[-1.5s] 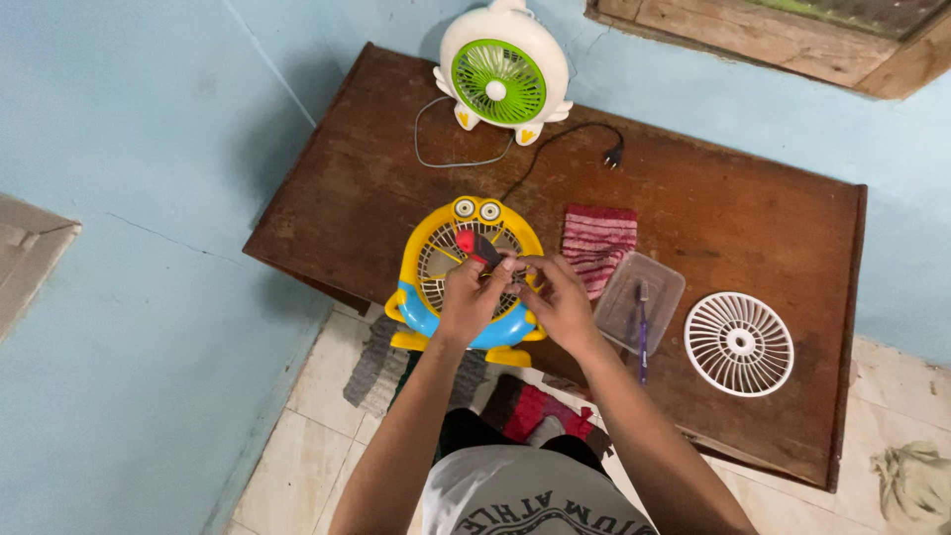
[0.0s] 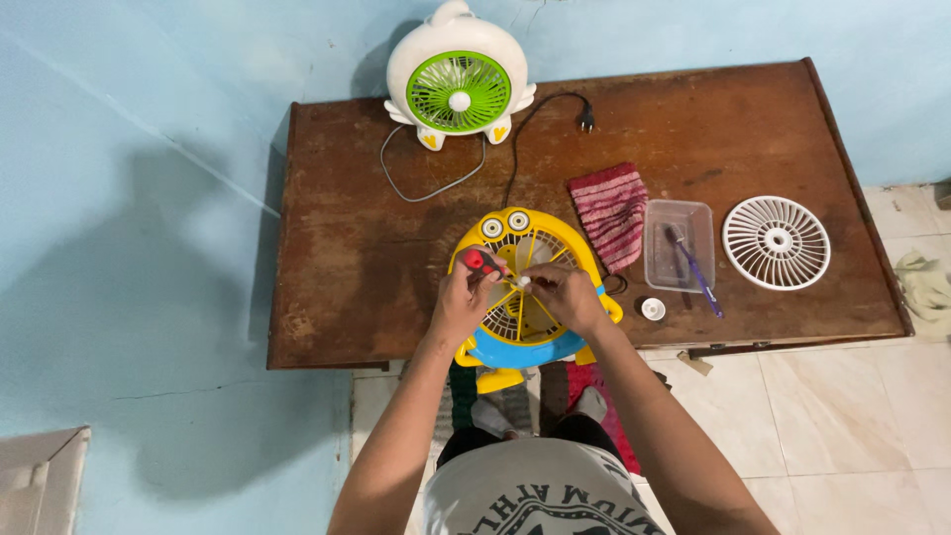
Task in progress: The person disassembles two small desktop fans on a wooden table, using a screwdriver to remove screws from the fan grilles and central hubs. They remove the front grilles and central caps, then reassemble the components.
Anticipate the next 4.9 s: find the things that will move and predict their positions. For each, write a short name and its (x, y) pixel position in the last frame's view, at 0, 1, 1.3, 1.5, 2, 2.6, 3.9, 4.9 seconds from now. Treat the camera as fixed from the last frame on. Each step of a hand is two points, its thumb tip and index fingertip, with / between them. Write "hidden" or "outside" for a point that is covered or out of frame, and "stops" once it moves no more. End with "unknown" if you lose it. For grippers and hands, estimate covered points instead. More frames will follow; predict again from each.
red and black screwdriver: (487, 265) (488, 264) (496, 267) (504, 262) (505, 262) hidden (525, 263) (518, 270)
left hand: (496, 273)/(488, 256) (497, 273)/(490, 257) (507, 277)/(498, 261) (522, 273)/(499, 247) (518, 267)/(507, 240) (536, 269)/(522, 249) (529, 269)/(535, 248) (521, 282)/(522, 251)
right hand: (527, 289)/(526, 273) (524, 287)/(525, 274) (525, 287)/(525, 273) (525, 289)/(526, 272) (528, 287)/(525, 271) (528, 281)/(529, 269) (521, 285)/(515, 263) (520, 288)/(515, 251)

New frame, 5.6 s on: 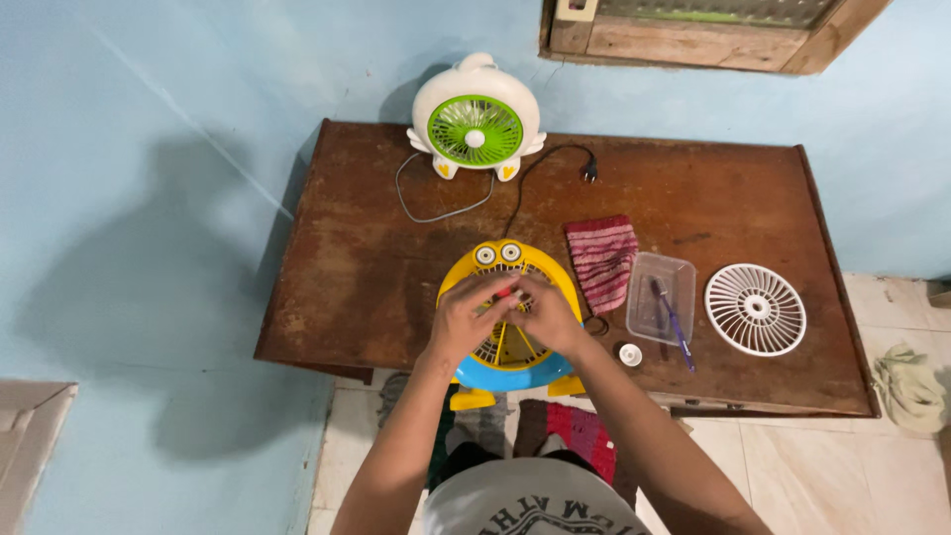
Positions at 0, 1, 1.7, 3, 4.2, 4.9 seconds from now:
red and black screwdriver: (505, 296) (502, 291) hidden (510, 289) (515, 281) (545, 272)
left hand: (518, 299)/(515, 271) (522, 300)/(496, 278) (513, 300)/(521, 275) (515, 299)/(518, 271) (508, 291)/(502, 262) (515, 319)/(511, 294)
right hand: (507, 315)/(504, 287) (505, 312)/(503, 287) (511, 310)/(505, 285) (512, 312)/(510, 284) (514, 304)/(507, 280) (535, 290)/(533, 274)

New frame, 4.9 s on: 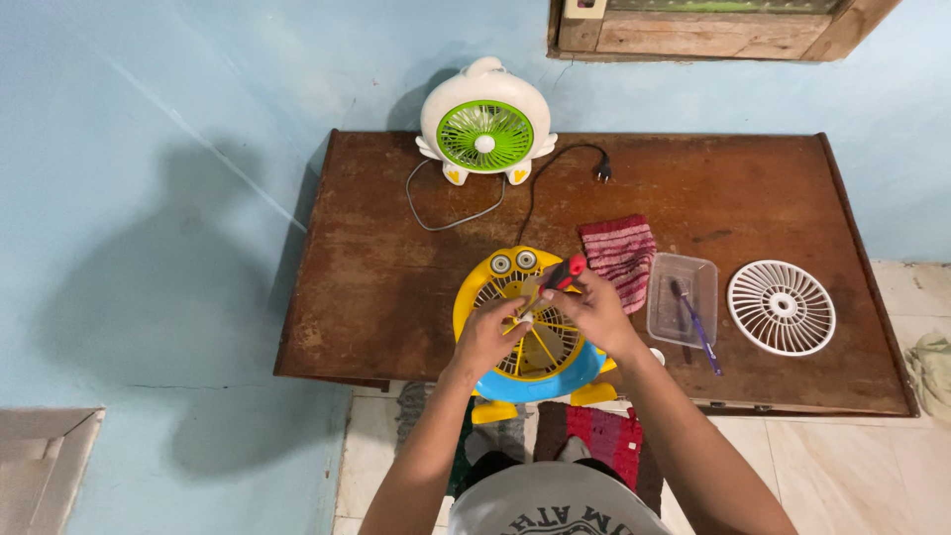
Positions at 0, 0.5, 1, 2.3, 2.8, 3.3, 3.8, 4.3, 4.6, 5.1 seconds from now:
red and black screwdriver: (559, 278) (631, 279) (808, 328) (680, 267) (563, 270) (553, 278) (547, 291) (538, 290) (533, 290) (539, 282)
left hand: (529, 325)/(525, 300) (545, 324)/(544, 312) (673, 326)/(673, 320) (595, 324)/(597, 329) (515, 292)/(517, 277) (546, 283)/(552, 257) (558, 301)/(554, 278) (548, 298)/(562, 277) (552, 287)/(552, 262) (549, 289)/(551, 269)
right hand: (549, 297)/(546, 280) (623, 285)/(623, 280) (795, 328)/(795, 319) (673, 274)/(679, 268) (552, 284)/(557, 272) (546, 294)/(549, 278) (540, 306)/(545, 286) (536, 309)/(527, 288) (534, 304)/(530, 282) (538, 301)/(531, 283)

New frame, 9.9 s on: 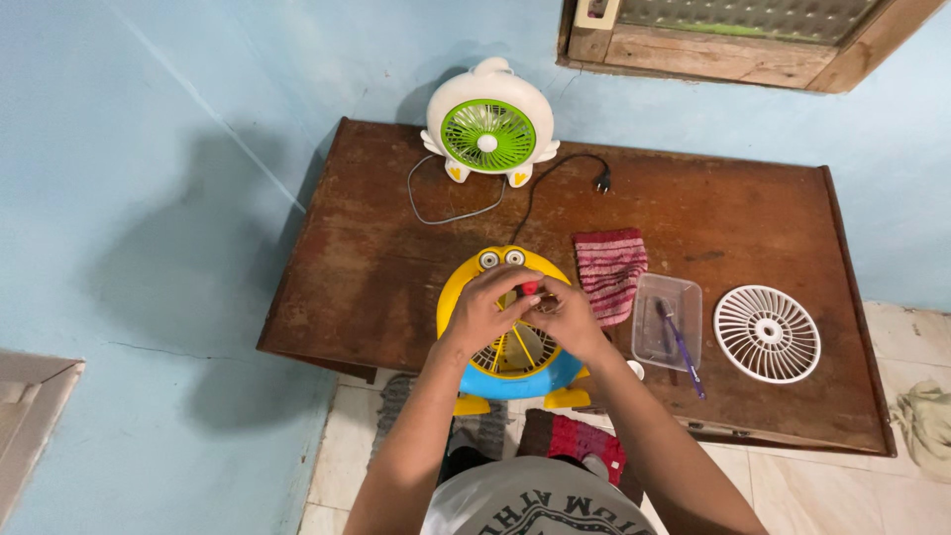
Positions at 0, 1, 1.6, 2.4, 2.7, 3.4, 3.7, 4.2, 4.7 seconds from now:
red and black screwdriver: (529, 290) (528, 287) (554, 279) (591, 308) (664, 334) (744, 330) (707, 323) (758, 336) (783, 344)
small white hub piece: hidden hidden (508, 321) (560, 318) (630, 332) (665, 342) (663, 336) (672, 348) (672, 348)
left hand: (536, 300)/(537, 274) (533, 301)/(524, 269) (508, 328)/(512, 309) (566, 325)/(568, 305) (641, 342)/(639, 323) (680, 344)/(673, 332) (679, 340)/(671, 329) (663, 359)/(658, 356) (661, 398)/(653, 384)
right hand: (527, 313)/(526, 293) (526, 309)/(524, 292) (553, 301)/(558, 290) (571, 324)/(577, 308) (650, 351)/(646, 334) (712, 339)/(728, 347) (688, 339)/(703, 335) (738, 338)/(734, 341) (770, 338)/(758, 341)

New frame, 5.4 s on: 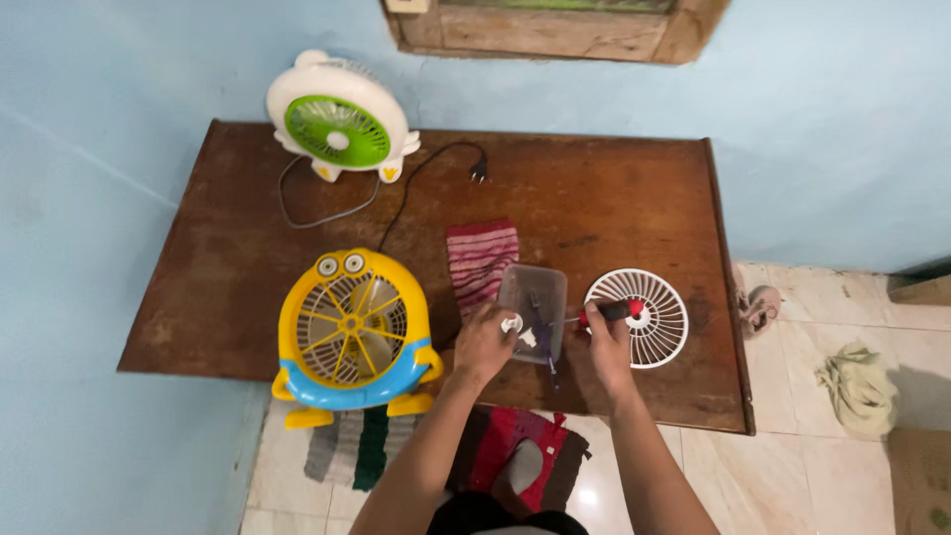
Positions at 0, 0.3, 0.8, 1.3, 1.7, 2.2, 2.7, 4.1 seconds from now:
red and black screwdriver: (612, 311) (507, 336) (424, 310) (420, 303) (407, 306) (395, 304) (404, 346) (403, 372)
yellow and blue desk fan: (352, 330) (352, 330) (352, 330) (354, 327) (337, 304) (324, 281) (314, 306) (353, 324)
round white cap: (511, 322) (500, 322) (480, 322) stops
left hand: (512, 331)/(510, 317) (477, 326)/(483, 315) (348, 325)/(346, 315) (288, 315)/(284, 295) (269, 302)/(268, 272) (267, 295)/(251, 261) (251, 339)/(225, 312) (309, 375)/(293, 355)
right hand: (592, 305)/(588, 303) (505, 338)/(491, 308) (414, 307)/(413, 289) (398, 298)/(410, 289) (386, 297)/(398, 286) (376, 297)/(384, 284) (380, 338)/(394, 325) (404, 360)/(414, 354)

